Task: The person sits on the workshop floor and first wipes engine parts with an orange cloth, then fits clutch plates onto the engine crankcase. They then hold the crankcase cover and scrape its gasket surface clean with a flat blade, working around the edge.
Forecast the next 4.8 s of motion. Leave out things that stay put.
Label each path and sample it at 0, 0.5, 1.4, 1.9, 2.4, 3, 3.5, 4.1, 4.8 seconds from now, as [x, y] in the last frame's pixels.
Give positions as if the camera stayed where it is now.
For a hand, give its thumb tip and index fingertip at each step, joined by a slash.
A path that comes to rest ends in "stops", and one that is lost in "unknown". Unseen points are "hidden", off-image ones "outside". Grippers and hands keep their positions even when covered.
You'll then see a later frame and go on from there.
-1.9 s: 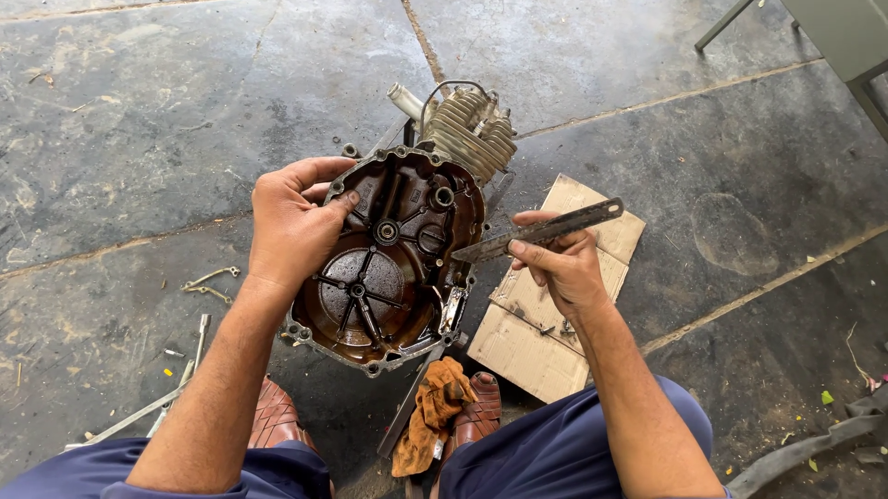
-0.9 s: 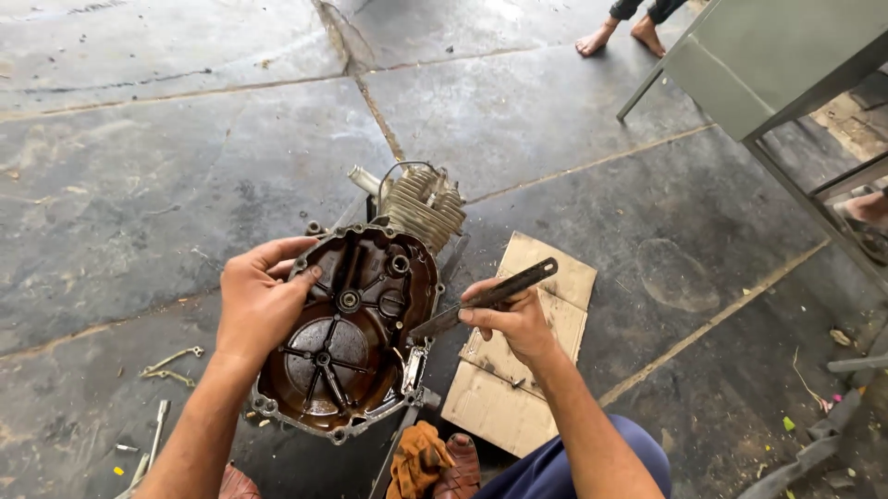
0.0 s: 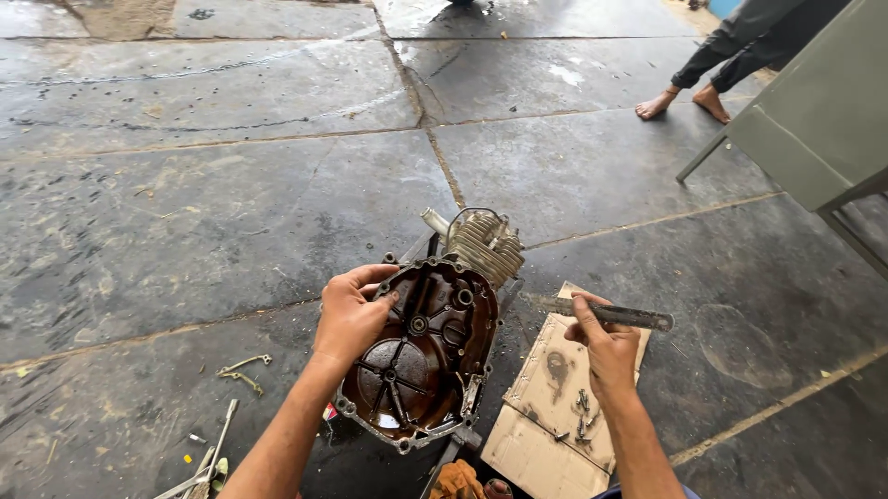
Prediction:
oily crankcase cover: [415, 353] [414, 353] [408, 360] [397, 359] [400, 356] stops
flat metal scraper blade: [599, 312] [503, 410] hidden hidden hidden hidden hidden hidden hidden
orange cloth: [457, 484] [457, 484] [466, 487] hidden hidden [453, 498] outside [457, 485] hidden
right hand: [576, 308]/[577, 298] [502, 434]/[516, 428] [463, 454]/[481, 453] unknown

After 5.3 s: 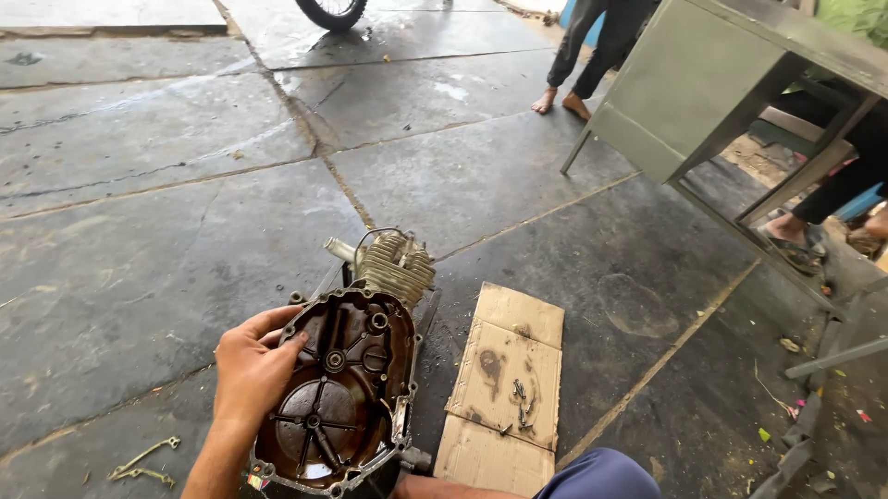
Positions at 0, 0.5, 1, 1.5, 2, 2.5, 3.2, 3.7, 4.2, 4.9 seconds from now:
oily crankcase cover: [333, 391] [350, 397] [335, 391] [334, 391] [339, 389] stops
flat metal scraper blade: hidden hidden hidden hidden [437, 414] [503, 293] [476, 288] stops

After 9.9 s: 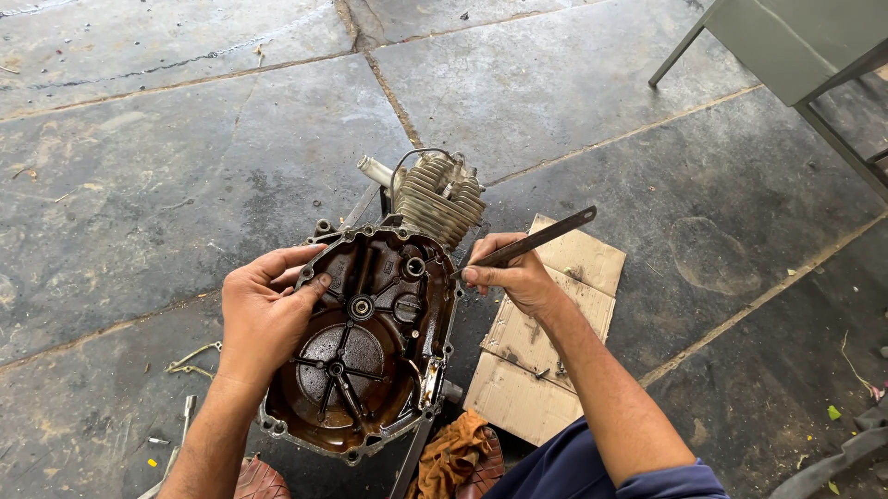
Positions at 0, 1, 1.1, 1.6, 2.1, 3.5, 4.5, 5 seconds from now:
right hand: [469, 276]/[475, 271] [469, 268]/[475, 264] [468, 274]/[475, 271] [467, 281]/[474, 275] [465, 284]/[473, 279] [466, 266]/[474, 262] [463, 264]/[471, 262] [465, 248]/[474, 246]

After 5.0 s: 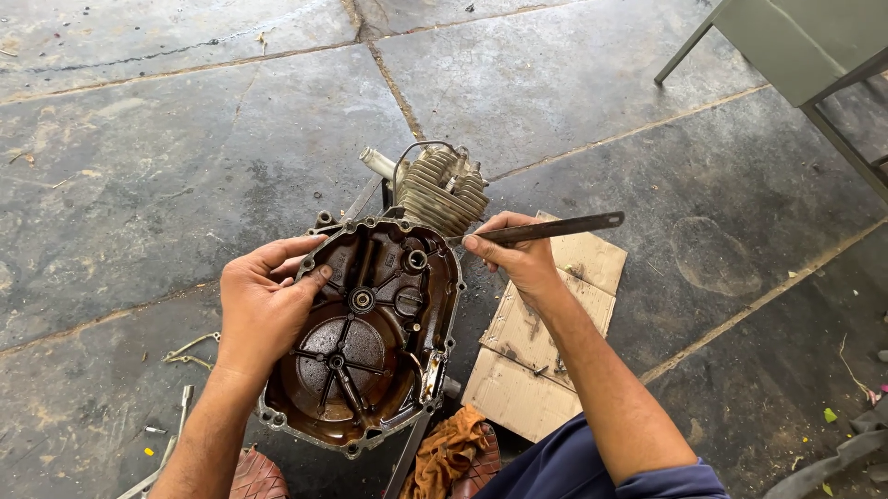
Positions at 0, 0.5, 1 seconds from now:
flat metal scraper blade: [538, 230] [571, 262] [543, 363]
right hand: [470, 243]/[479, 241] [488, 283]/[490, 271] [476, 368]/[476, 358]

